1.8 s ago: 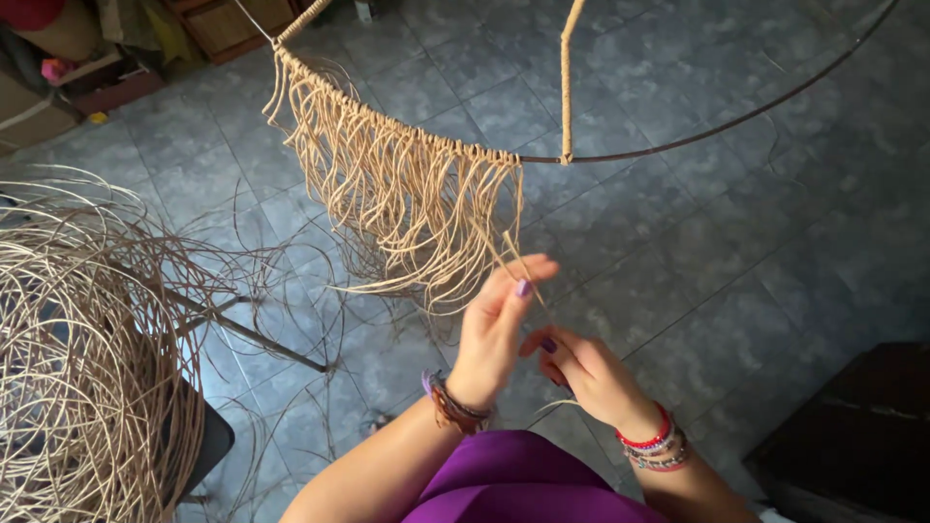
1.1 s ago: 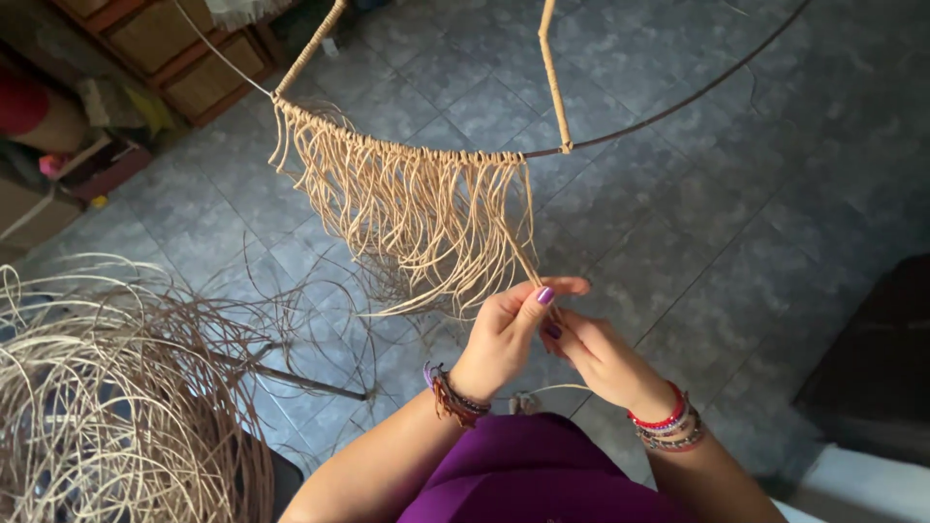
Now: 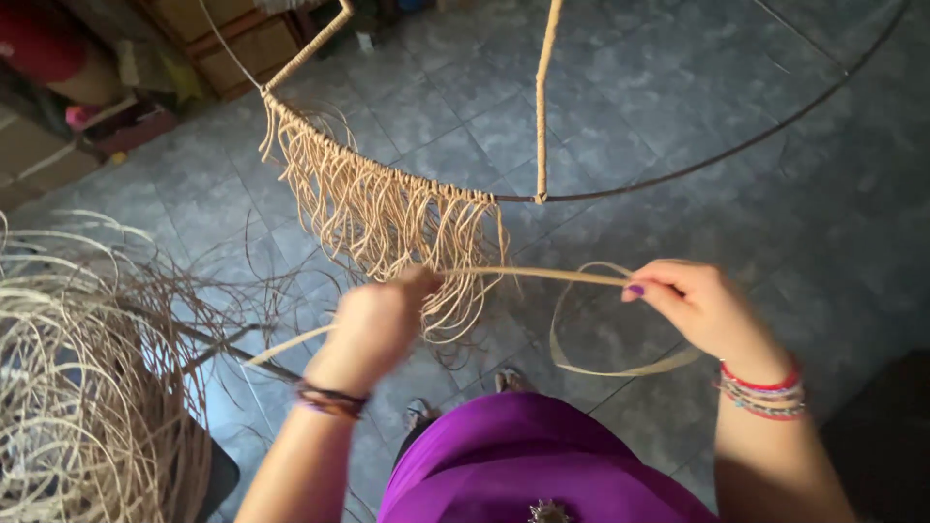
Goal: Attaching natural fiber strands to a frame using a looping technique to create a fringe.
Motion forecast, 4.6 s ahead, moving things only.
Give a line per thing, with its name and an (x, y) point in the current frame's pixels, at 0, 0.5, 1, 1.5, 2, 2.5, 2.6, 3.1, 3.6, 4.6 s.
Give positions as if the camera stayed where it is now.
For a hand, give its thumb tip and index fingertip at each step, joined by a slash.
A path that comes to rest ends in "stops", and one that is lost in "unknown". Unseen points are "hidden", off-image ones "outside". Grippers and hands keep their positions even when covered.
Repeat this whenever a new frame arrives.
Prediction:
tan fiber strands: (538, 273) (550, 266) (546, 283) (519, 272) (541, 285) (516, 291) (519, 288) (528, 264) (568, 216) (546, 292)
left hand: (414, 295)/(432, 284) (462, 319)/(465, 321) (503, 321)/(505, 303) (410, 334)/(419, 330) (531, 307)/(526, 286) (459, 297)/(470, 301) (463, 292)/(472, 300) (483, 279)/(486, 285) (498, 300)/(516, 300) (532, 278)/(526, 283)
right hand: (638, 284)/(624, 299) (611, 259)/(601, 264) (580, 272)/(578, 282) (595, 253)/(602, 265) (556, 287)/(544, 289) (572, 284)/(554, 291) (571, 279)/(563, 283) (580, 253)/(576, 263) (645, 187)/(619, 197) (539, 263)/(523, 258)

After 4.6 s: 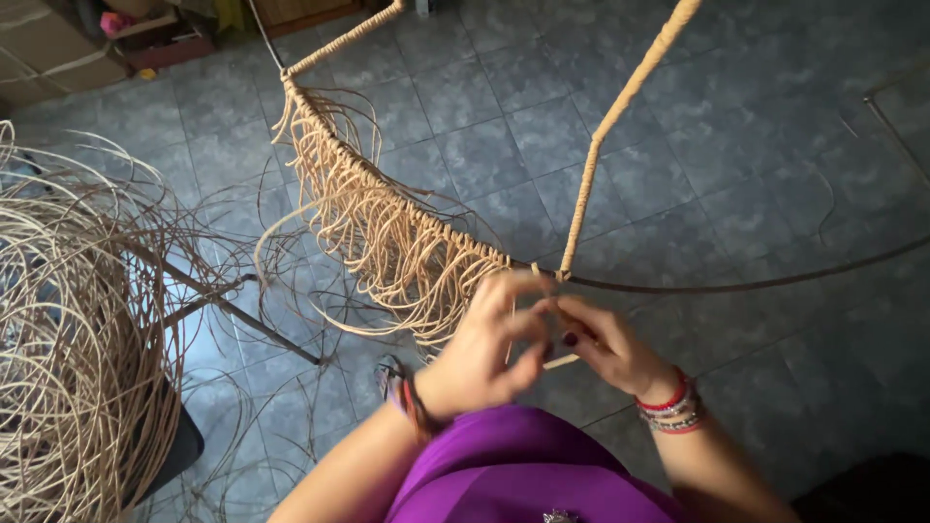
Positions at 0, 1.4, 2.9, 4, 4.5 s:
tan fiber strands: (555, 360) (567, 302) (569, 282) (568, 297) (549, 314)
left hand: (546, 350)/(537, 348) (532, 294)/(556, 274) (536, 273)/(547, 234) (441, 278)/(452, 248) (391, 302)/(393, 260)
right hand: (555, 322)/(539, 310) (552, 317)/(542, 311) (572, 279)/(556, 283) (586, 290)/(569, 293) (586, 285)/(569, 288)

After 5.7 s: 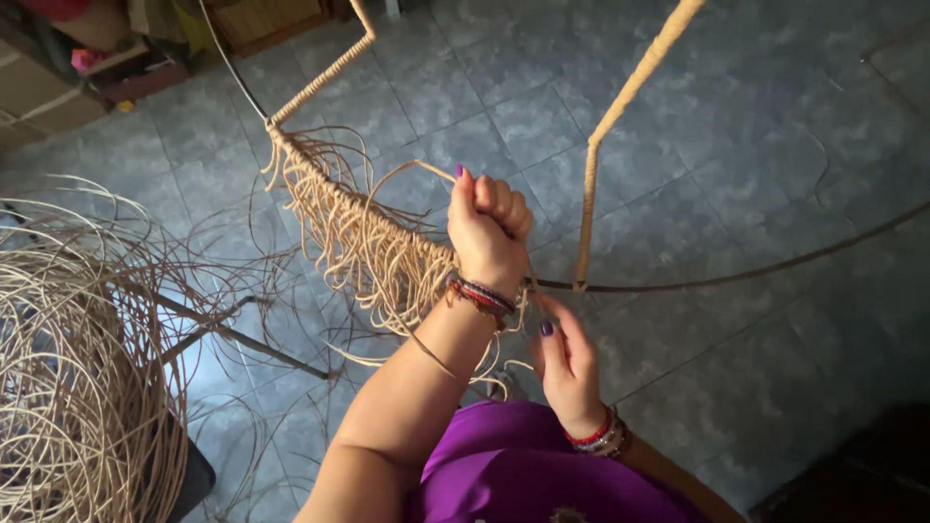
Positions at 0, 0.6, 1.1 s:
tan fiber strands: (532, 283) (530, 297) (486, 322)
left hand: (466, 168)/(480, 214) (507, 328)/(523, 345) (435, 346)/(456, 383)
right hand: (549, 324)/(541, 295) (552, 337)/(536, 329) (520, 323)/(516, 311)

